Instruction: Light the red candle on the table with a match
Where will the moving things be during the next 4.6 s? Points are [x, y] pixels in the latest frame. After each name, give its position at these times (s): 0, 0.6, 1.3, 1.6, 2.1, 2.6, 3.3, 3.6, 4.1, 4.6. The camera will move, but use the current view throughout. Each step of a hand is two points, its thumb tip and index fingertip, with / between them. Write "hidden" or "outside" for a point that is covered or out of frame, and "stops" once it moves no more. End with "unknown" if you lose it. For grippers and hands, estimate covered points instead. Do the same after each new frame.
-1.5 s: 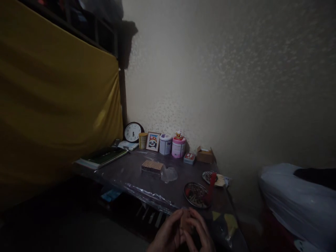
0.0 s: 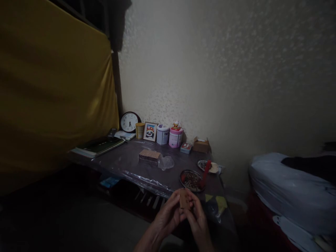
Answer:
small brown matchbox: [184, 201] [183, 201] [185, 211] [183, 211] [182, 215] [184, 217] [184, 216] [185, 215] [189, 216] [189, 215]
left hand: [180, 196]/[184, 191] [179, 195]/[183, 191] [182, 200]/[191, 197] [182, 202]/[189, 201] [183, 207]/[191, 205] [185, 209]/[192, 211] [183, 209]/[191, 208] [184, 208]/[192, 209] [183, 214]/[193, 208] [183, 215]/[192, 206]
right hand: [185, 207]/[186, 192] [184, 208]/[186, 192] [192, 201]/[191, 207] [190, 206]/[187, 206] [189, 210]/[187, 212] [189, 212]/[188, 216] [189, 212]/[188, 216] [191, 211]/[191, 217] [195, 214]/[195, 217] [197, 215]/[195, 217]

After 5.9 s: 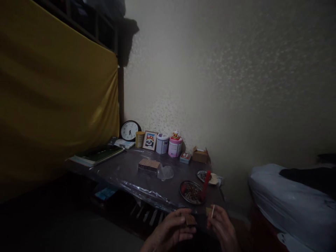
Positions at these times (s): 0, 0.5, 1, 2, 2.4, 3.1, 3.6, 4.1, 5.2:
small brown matchbox: [190, 220] [190, 218] [191, 219] [191, 219] [190, 216] [186, 219] [185, 220] [185, 221] [189, 209]
wooden matchstick: [213, 211] [210, 213] [210, 212] [210, 211] [210, 211] [204, 214] [203, 213] [205, 214] [196, 208]
left hand: [183, 221]/[190, 212] [182, 218]/[190, 211] [184, 220]/[190, 211] [185, 219]/[191, 211] [184, 215]/[189, 210] [185, 212]/[186, 215] [185, 213]/[186, 216] [185, 215]/[187, 217] [186, 210]/[187, 207]
right hand: [210, 216]/[210, 211] [208, 215]/[207, 205] [207, 215]/[208, 205] [208, 213]/[209, 206] [208, 214]/[209, 206] [201, 216]/[204, 210] [201, 216]/[202, 210] [203, 216]/[204, 210] [201, 215]/[198, 211]

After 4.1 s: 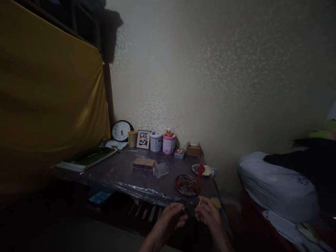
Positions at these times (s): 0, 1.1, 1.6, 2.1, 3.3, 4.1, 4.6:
small brown matchbox: [182, 211] [185, 200] [186, 199] [188, 196] [191, 195] [183, 194] [179, 192]
wooden matchstick: [200, 203] [191, 198] [190, 198] [194, 194] [200, 193] [209, 189] [211, 188]
left hand: [181, 206]/[183, 207] [182, 202]/[183, 199] [183, 202]/[183, 198] [184, 196]/[186, 196] [189, 196]/[189, 197] [182, 196]/[181, 197] [176, 194]/[176, 195]
right hand: [197, 204]/[198, 199] [196, 204]/[192, 201] [194, 204]/[191, 202] [199, 201]/[196, 198] [207, 197]/[205, 200] [216, 194]/[215, 195] [219, 191]/[217, 192]

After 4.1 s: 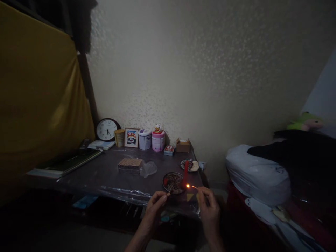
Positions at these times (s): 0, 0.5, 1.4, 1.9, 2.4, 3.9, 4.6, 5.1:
small brown matchbox: [168, 195] [164, 192] [159, 191] stops
wooden matchstick: [194, 187] [197, 186] [195, 175] [195, 167] [193, 162] [193, 160] [193, 160] [229, 152]
left hand: [166, 196]/[166, 197] [160, 195]/[161, 195] [156, 193]/[157, 193] stops
right hand: [201, 191]/[199, 192] [203, 188]/[201, 189] [203, 177]/[200, 179] [201, 168]/[200, 169] [199, 163]/[198, 164] [198, 161]/[196, 163] [198, 161]/[197, 163] [236, 158]/[235, 161]

